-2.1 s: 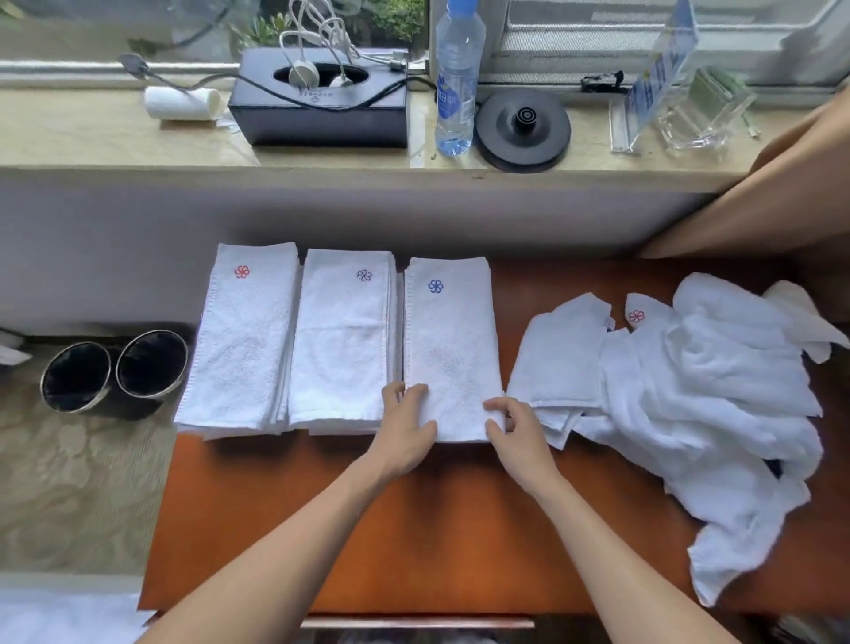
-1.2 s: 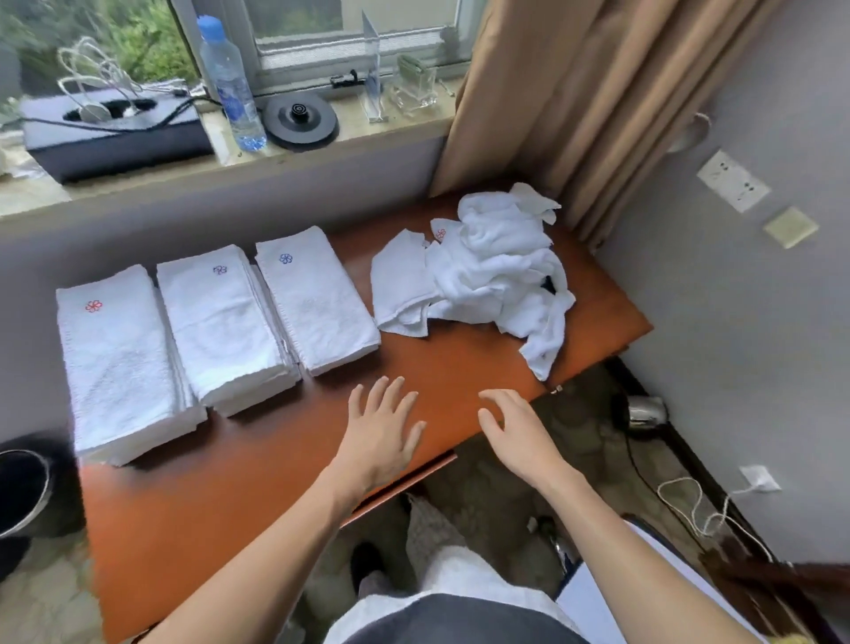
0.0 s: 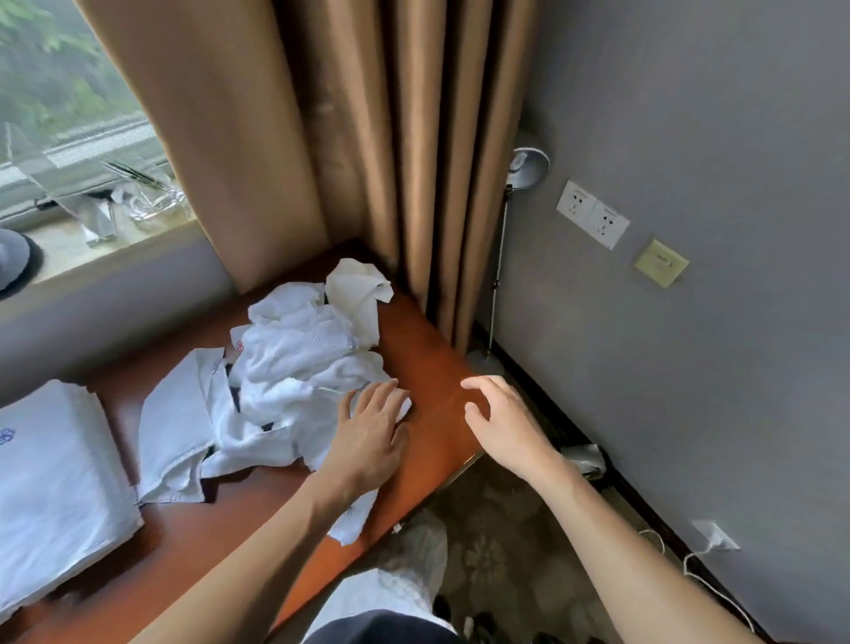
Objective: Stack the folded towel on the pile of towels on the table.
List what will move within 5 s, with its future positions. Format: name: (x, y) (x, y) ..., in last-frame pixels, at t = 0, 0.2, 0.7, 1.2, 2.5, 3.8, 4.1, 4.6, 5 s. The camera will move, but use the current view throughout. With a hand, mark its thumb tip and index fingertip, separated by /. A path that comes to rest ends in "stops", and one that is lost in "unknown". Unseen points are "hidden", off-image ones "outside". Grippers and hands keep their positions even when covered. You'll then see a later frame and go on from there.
white towel with red flower emblem: (356, 292) (356, 292) (356, 292) (354, 285) (424, 256) (445, 313) (446, 314) (450, 310) (457, 296)
left hand: (403, 419)/(406, 388) (397, 369)/(397, 343) (383, 318)/(376, 298) (402, 324)/(382, 307) (387, 254)/(385, 266) (394, 299)/(363, 286) (399, 294)/(362, 275) (400, 296)/(397, 287) (414, 281)/(411, 294)
right hand: (467, 400)/(462, 382) (447, 353)/(441, 339) (408, 289)/(397, 282) (395, 293)/(380, 288) (440, 184)/(431, 184) (457, 278)/(448, 275) (456, 269)/(449, 270) (465, 263)/(449, 261) (472, 243)/(455, 235)

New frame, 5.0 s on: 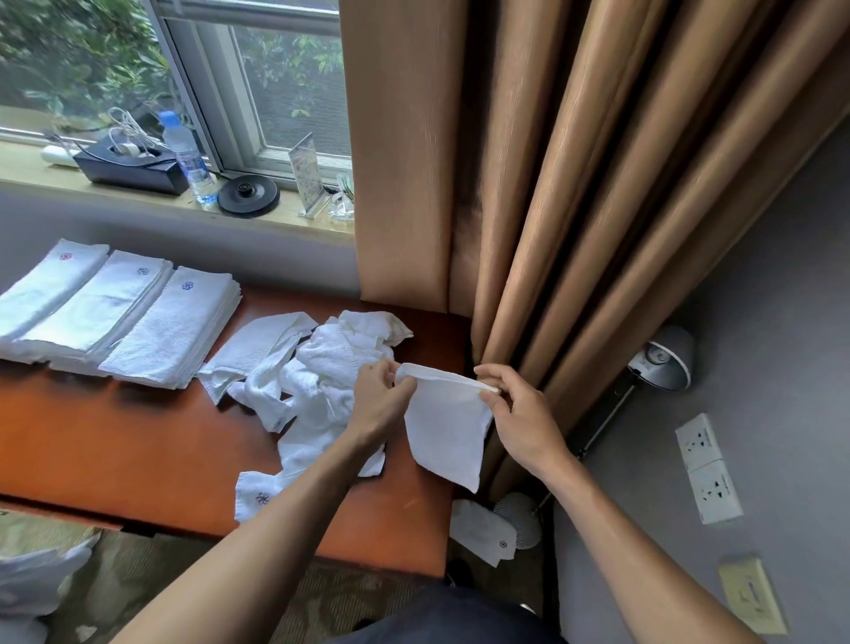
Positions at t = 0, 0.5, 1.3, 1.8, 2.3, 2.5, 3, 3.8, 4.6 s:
white towel with red flower emblem: (446, 422) (441, 406) (447, 402) (451, 382) (412, 394) (426, 373) (415, 429) (407, 452) (433, 409)
left hand: (410, 380)/(404, 387) (450, 366)/(450, 367) (445, 377)/(443, 384) (402, 376)/(393, 379) (414, 353)/(414, 325) (401, 366)/(418, 335) (416, 376)/(421, 377) (402, 392)/(417, 381) (405, 381)/(421, 374)
right hand: (484, 389)/(474, 371) (452, 381)/(450, 362) (493, 362)/(490, 337) (501, 366)/(488, 366) (427, 392)/(429, 391) (425, 390)/(425, 377) (464, 366)/(462, 354) (466, 409)/(465, 409) (477, 373)/(465, 371)

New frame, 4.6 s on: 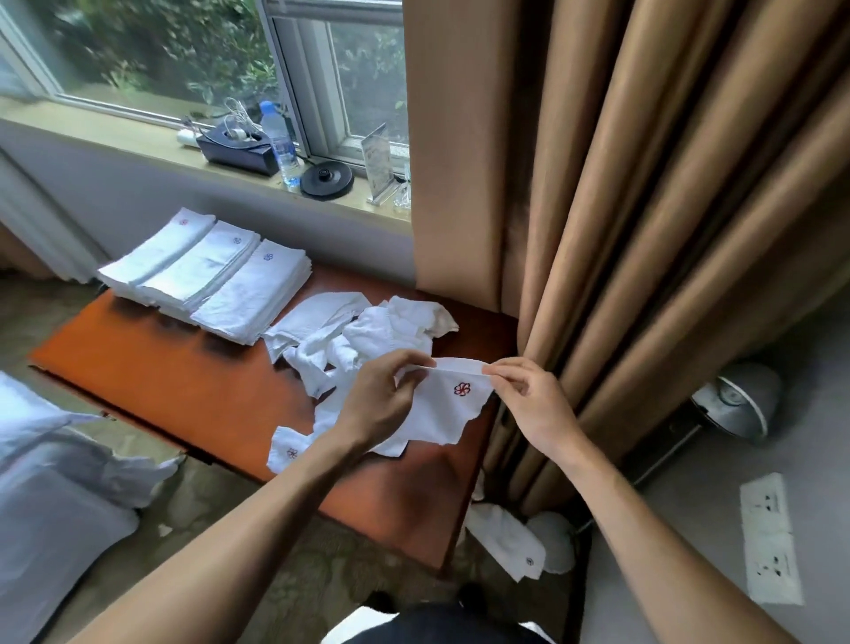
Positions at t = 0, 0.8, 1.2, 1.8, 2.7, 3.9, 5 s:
white towel with red flower emblem: (440, 402) (366, 412) (250, 448) (39, 476) outside (141, 274) (258, 300)
left hand: (416, 370)/(432, 366) (319, 387)/(324, 372) (174, 424)/(170, 423) outside outside (97, 217)/(99, 231) (243, 252)/(251, 246)
right hand: (492, 375)/(481, 371) (402, 368)/(390, 354) (261, 381)/(253, 385) (22, 428)/outside outside (149, 239)/(142, 233) (279, 263)/(288, 254)

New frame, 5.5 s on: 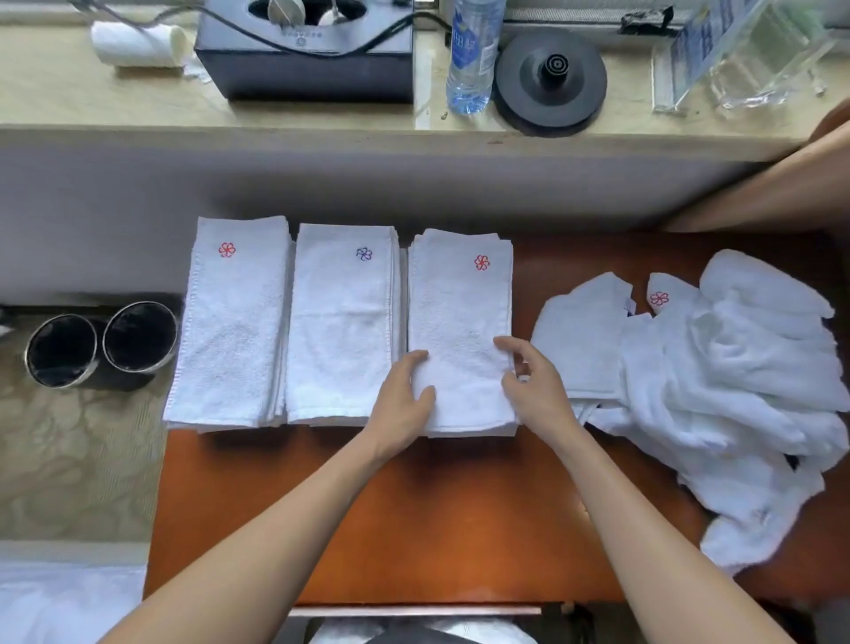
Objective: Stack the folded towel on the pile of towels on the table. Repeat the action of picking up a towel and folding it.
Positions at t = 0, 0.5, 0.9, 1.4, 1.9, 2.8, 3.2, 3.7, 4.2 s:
white towel with red flower emblem: (754, 511) (754, 511) (754, 511) (754, 511) (754, 511) (754, 511) (754, 511) (790, 504) outside
left hand: (427, 387)/(425, 353) (432, 294)/(434, 271) (433, 307)/(429, 269) (428, 430)/(434, 390) (385, 516)/(414, 470) outside/(711, 625) (746, 638)/(748, 588) (831, 588)/outside outside
right hand: (511, 379)/(492, 342) (498, 304)/(492, 281) (499, 299)/(491, 273) (508, 421)/(493, 408) (484, 533)/(479, 500) outside outside/(833, 633) outside/(848, 554) outside

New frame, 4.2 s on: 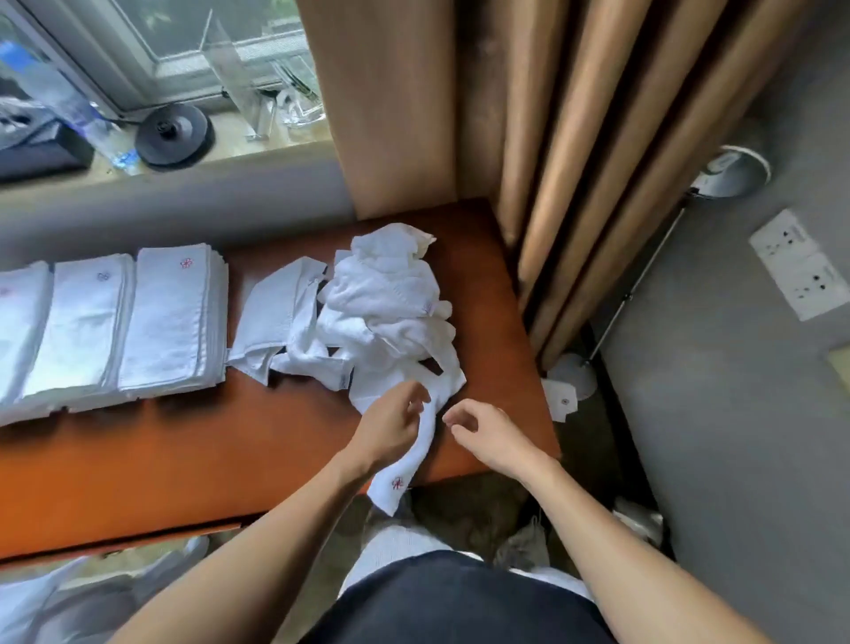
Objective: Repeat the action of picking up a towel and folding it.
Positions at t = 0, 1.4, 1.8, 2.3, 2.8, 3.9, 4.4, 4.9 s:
white towel with red flower emblem: (414, 438) (421, 395) (453, 328) (495, 257) (512, 264) (547, 303) (534, 320) (557, 333)
left hand: (417, 406)/(426, 405) (468, 415)/(463, 400) (449, 318)/(427, 315) (488, 206)/(480, 217) (464, 273)/(467, 306) (542, 232)/(564, 233) (506, 280)/(510, 301) (562, 305)/(568, 310)
right hand: (455, 426)/(443, 418) (474, 402)/(465, 400) (453, 289)/(452, 289) (505, 196)/(512, 196) (553, 169)/(563, 181) (578, 273)/(572, 276) (568, 287)/(575, 302) (557, 285)/(537, 253)

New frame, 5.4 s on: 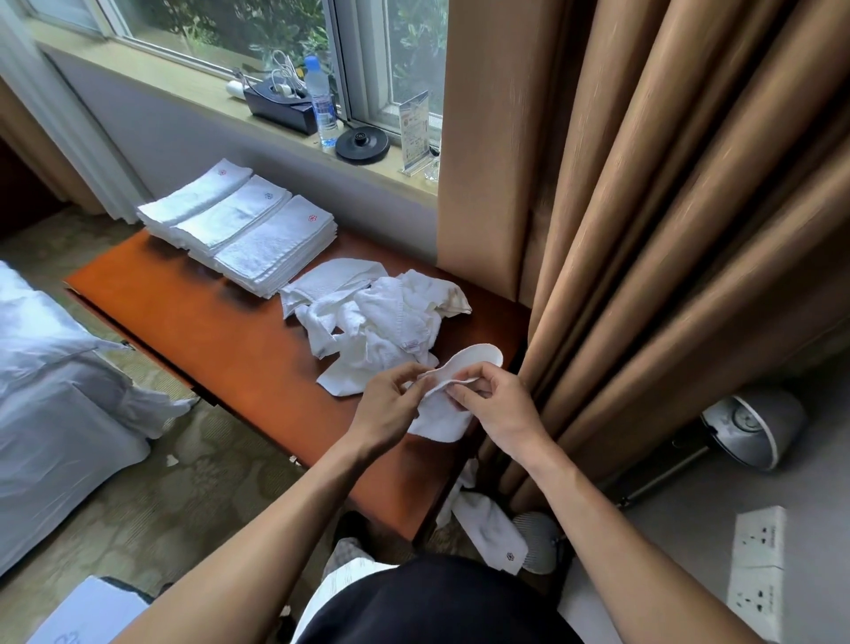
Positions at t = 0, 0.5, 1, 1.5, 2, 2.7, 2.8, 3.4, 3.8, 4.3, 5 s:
white towel with red flower emblem: (449, 398) (448, 421) (411, 403) (389, 397) (310, 351) (220, 332) (220, 325) (176, 290) (132, 244) (150, 219) (199, 184)
left hand: (432, 374)/(440, 376) (449, 386)/(448, 380) (389, 360)/(398, 357) (359, 363)/(341, 343) (300, 343)/(313, 329) (209, 299)/(223, 299) (206, 292)/(220, 287) (167, 250)/(167, 245) (122, 221)/(120, 223) (143, 187)/(140, 185) (209, 142)/(208, 141)
right hand: (448, 391)/(455, 384) (440, 380)/(454, 386) (453, 376)/(461, 374) (367, 355)/(374, 334) (319, 335)/(308, 315) (256, 318)/(248, 317) (260, 309)/(249, 304) (220, 272)/(210, 268) (167, 239)/(166, 236) (187, 208)/(188, 207) (242, 168)/(239, 164)

